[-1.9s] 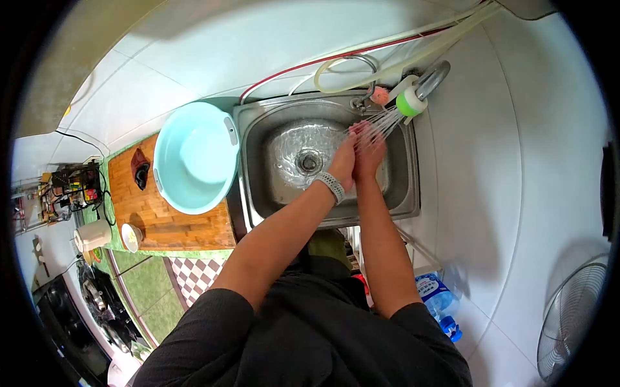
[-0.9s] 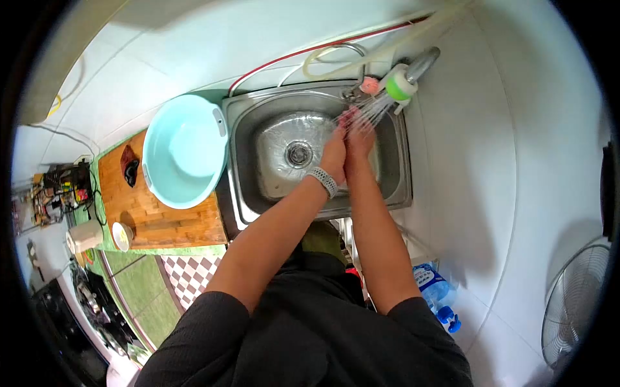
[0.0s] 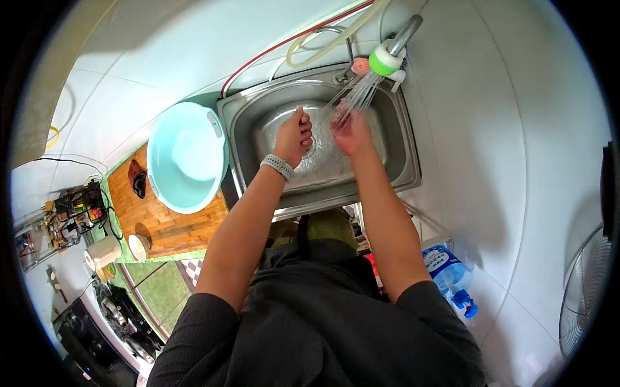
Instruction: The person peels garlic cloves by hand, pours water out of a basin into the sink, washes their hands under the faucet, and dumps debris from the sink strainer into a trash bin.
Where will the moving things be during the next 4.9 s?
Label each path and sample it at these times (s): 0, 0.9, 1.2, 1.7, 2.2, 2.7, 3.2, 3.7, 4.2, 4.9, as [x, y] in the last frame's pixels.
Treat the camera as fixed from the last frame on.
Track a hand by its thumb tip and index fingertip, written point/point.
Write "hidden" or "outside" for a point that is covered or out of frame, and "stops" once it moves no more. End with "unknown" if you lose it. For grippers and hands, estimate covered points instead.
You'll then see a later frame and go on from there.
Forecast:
left hand: [300, 108]/[303, 123] [276, 149]/[284, 144] [262, 171]/[269, 166] [258, 197]/[263, 191] [252, 188]/[258, 182] [253, 188]/[259, 183] [251, 192]/[258, 186] [249, 195]/[256, 189] [248, 195]/[255, 190] [247, 208]/[254, 202]
right hand: [347, 105]/[342, 102] [352, 99]/[338, 94] [351, 113]/[341, 111] [355, 160]/[358, 157] [337, 128]/[332, 129] [319, 123]/[315, 123] [312, 173]/[305, 170] [330, 129]/[324, 126] [321, 130]/[318, 126] [309, 160]/[303, 152]

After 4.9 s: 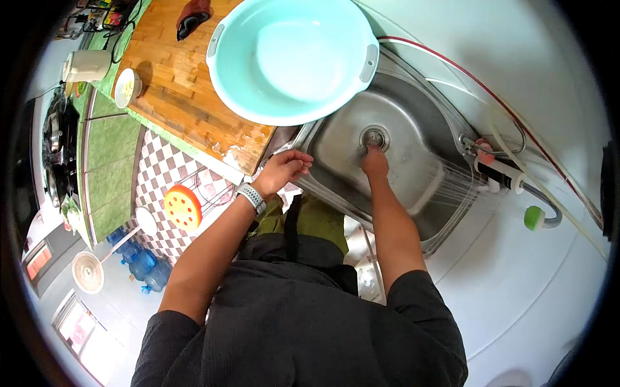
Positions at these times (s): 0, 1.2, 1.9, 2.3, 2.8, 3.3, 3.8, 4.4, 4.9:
round metal sink strainer: [374, 138] [382, 156] [346, 228] [264, 321] [208, 352] [224, 378] [236, 371] [252, 362] [252, 365]
left hand: [300, 162]/[310, 161] [278, 169]/[288, 171] [244, 214]/[251, 218] [253, 231]/[256, 233] [243, 229]/[238, 227] [238, 271]/[238, 264] [224, 303]/[228, 296] [156, 287]/[159, 281] [154, 288]/[157, 283]
right hand: [368, 157]/[368, 146] [379, 176]/[380, 173] [320, 244]/[331, 238] [247, 321]/[256, 322] [202, 349]/[203, 349] [219, 375]/[220, 375] [250, 358]/[251, 357] [251, 365]/[252, 365] [250, 367]/[250, 366]

